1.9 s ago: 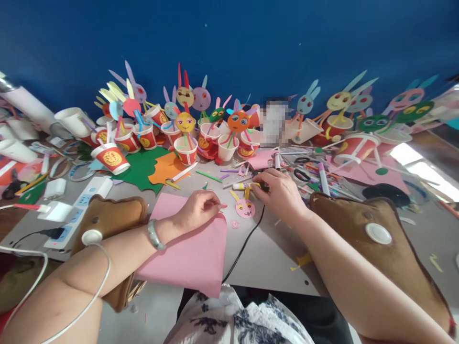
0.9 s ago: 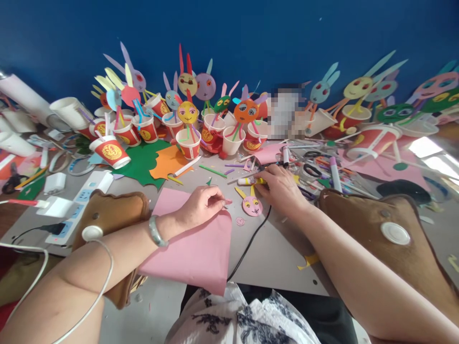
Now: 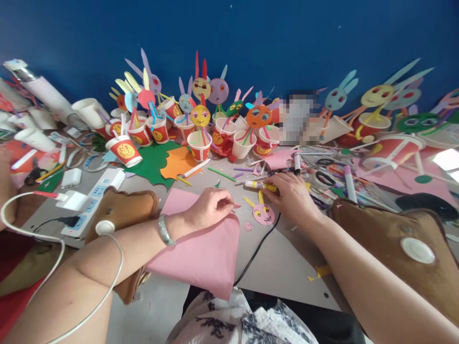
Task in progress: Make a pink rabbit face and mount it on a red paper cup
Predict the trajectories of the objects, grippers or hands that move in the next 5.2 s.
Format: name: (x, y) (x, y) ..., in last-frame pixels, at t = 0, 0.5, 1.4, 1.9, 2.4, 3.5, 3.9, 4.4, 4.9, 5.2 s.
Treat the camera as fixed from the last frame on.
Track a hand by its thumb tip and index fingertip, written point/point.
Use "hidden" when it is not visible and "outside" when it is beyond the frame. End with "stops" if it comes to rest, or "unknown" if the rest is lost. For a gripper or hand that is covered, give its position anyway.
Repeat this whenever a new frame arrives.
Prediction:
yellow glue stick: (259, 185) (258, 185) (258, 183) (257, 184) (255, 186) (248, 190) stops
tiny pink paper piece: (237, 205) (237, 206) (236, 207) (237, 206) (236, 205) (235, 207) (235, 207) (234, 201) (235, 201) (233, 196)
left hand: (234, 205)/(231, 209) (235, 206)/(231, 210) (239, 206)/(232, 210) (236, 205)/(230, 210) (234, 204)/(230, 209) (238, 205)/(233, 208) (234, 205)/(230, 209) (230, 200)/(227, 204) (235, 201)/(231, 205) (230, 195)/(225, 201)
right hand: (264, 188)/(263, 185) (262, 189)/(262, 185) (261, 187)/(260, 184) (262, 187)/(261, 184) (258, 189)/(256, 185) (253, 193)/(251, 190) (252, 194)/(250, 190) (253, 194)/(249, 187) (238, 210)/(238, 200) (228, 217)/(231, 213)

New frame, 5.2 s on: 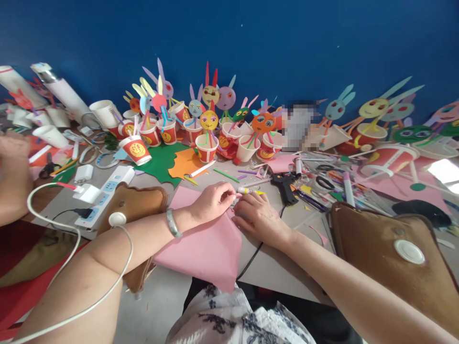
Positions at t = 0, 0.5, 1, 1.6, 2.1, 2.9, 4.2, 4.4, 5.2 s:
red paper cup with pale straws: (136, 149) (136, 149) (136, 149) (136, 149) (136, 149) (136, 149) (131, 147) (130, 147) (243, 189)
tiny pink paper piece: (238, 195) (231, 194) (235, 190) (233, 204) (230, 216) hidden hidden hidden hidden
small round pink paper cutout: (251, 225) (251, 225) (251, 225) (251, 225) (251, 225) (235, 222) hidden hidden hidden
left hand: (235, 194)/(231, 200) (230, 193)/(225, 198) (236, 189)/(231, 194) (235, 204)/(227, 207) (229, 214)/(223, 215) (228, 201)/(228, 205) (237, 219)/(228, 219) (237, 220)/(229, 221) (237, 176)/(237, 182)
right hand: (232, 216)/(235, 212) (235, 212)/(237, 217) (231, 214)/(238, 211) (233, 241)/(237, 248) (260, 216)/(260, 223) (263, 231)/(241, 223) unknown

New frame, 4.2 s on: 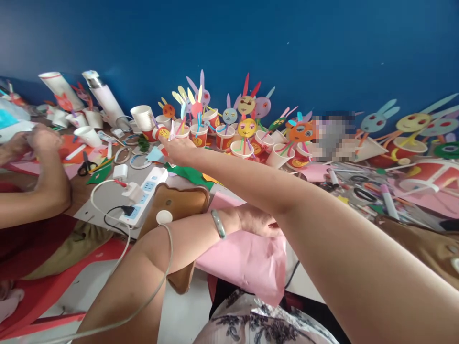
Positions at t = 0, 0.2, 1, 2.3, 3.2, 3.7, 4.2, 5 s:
red paper cup with pale straws: (165, 150) (164, 150) (293, 198) (275, 211) (277, 236) (278, 234) (272, 225) (277, 223)
left hand: (277, 228)/(270, 227) (277, 229)/(269, 229) (299, 185)/(288, 190) (292, 187)/(279, 193) (312, 214)/(294, 216) (312, 210)/(295, 209) (310, 201)/(291, 201) (313, 206)/(296, 211)

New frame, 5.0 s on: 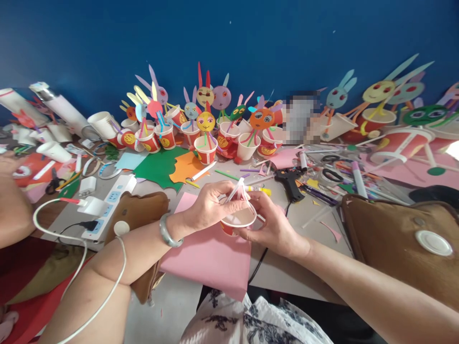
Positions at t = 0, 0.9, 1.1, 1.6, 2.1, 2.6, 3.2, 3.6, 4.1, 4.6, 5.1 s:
red paper cup with pale straws: (237, 217) (236, 225) (236, 225) (236, 221) (233, 209) (231, 206) (229, 211) (230, 208) (226, 213) stops
left hand: (254, 199)/(243, 204) (249, 187)/(242, 193) (247, 186)/(241, 194) (241, 180)/(236, 191) (237, 173)/(236, 190) (232, 171)/(232, 186) (235, 174)/(226, 175) (230, 172)/(230, 171) (225, 172)/(220, 173) (228, 171)/(220, 175) (228, 170)/(221, 172)
right hand: (234, 226)/(241, 200) (238, 215)/(242, 204) (238, 210)/(240, 204) (243, 210)/(240, 200) (233, 219)/(236, 201) (233, 219)/(234, 194) (230, 226)/(231, 193) (233, 221)/(233, 190) (230, 230)/(228, 196) stops

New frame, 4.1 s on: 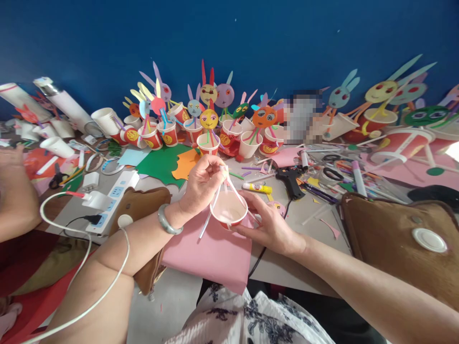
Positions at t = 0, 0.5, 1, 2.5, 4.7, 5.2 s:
left hand: (229, 169)/(223, 170) (232, 167)/(223, 171) (232, 166)/(225, 168) (243, 175)/(241, 189) (240, 176)/(232, 186) (240, 176)/(230, 183)
right hand: (232, 226)/(231, 192) (231, 224)/(232, 193) (230, 224)/(231, 191) (234, 220)/(234, 192) (353, 188)/(367, 179) (316, 198)/(313, 191)

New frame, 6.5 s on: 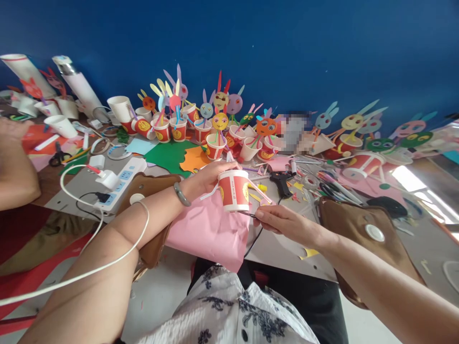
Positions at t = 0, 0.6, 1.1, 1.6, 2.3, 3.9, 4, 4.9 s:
small dark thread snips: (250, 215) (246, 215) (246, 217) (247, 219) (279, 243) (242, 222) (242, 221) (259, 261)
left hand: (245, 163)/(238, 172) (246, 163)/(239, 174) (247, 165)/(240, 176) (246, 166)/(240, 176) (243, 166)/(238, 173) (249, 172)/(242, 176) unknown
right hand: (252, 210)/(255, 228) (245, 211)/(246, 225) (246, 212)/(247, 225) (245, 214)/(250, 226) (275, 251)/(279, 251) (244, 216)/(243, 232) (243, 216)/(243, 233) (251, 267)/(257, 272)

